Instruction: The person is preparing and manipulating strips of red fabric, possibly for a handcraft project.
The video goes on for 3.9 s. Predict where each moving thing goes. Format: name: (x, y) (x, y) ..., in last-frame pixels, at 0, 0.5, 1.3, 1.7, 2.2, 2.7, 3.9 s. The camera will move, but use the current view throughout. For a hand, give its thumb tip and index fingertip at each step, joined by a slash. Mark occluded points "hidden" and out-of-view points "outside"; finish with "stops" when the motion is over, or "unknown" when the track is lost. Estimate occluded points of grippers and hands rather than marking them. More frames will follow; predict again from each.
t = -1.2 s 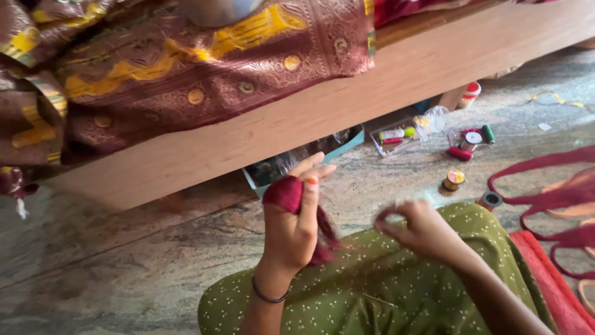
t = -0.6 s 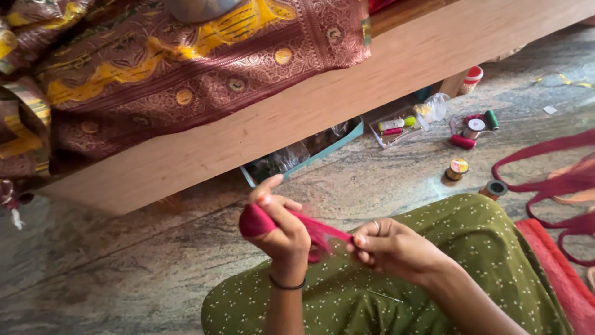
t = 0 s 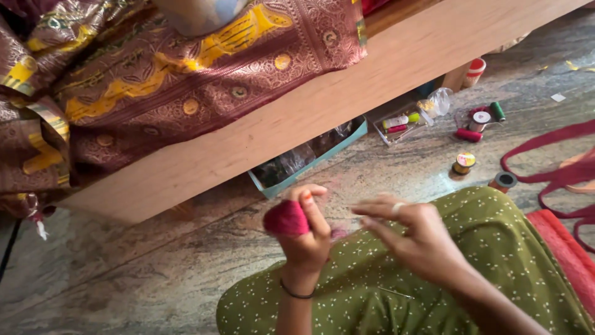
bundle of dark red thread: (287, 219) (279, 216) (298, 191) (275, 189) (272, 189) (270, 191) (275, 196)
left hand: (309, 195)/(320, 195) (294, 189)/(313, 192) (322, 184)/(341, 168) (293, 180)/(320, 167) (284, 174)/(297, 158) (286, 173)/(300, 161) (261, 168)/(294, 166)
right hand: (365, 225)/(356, 209) (336, 238)/(330, 232) (332, 202)/(312, 187) (323, 214)/(302, 191) (320, 202)/(306, 185) (317, 197)/(302, 183) (324, 221)/(320, 227)

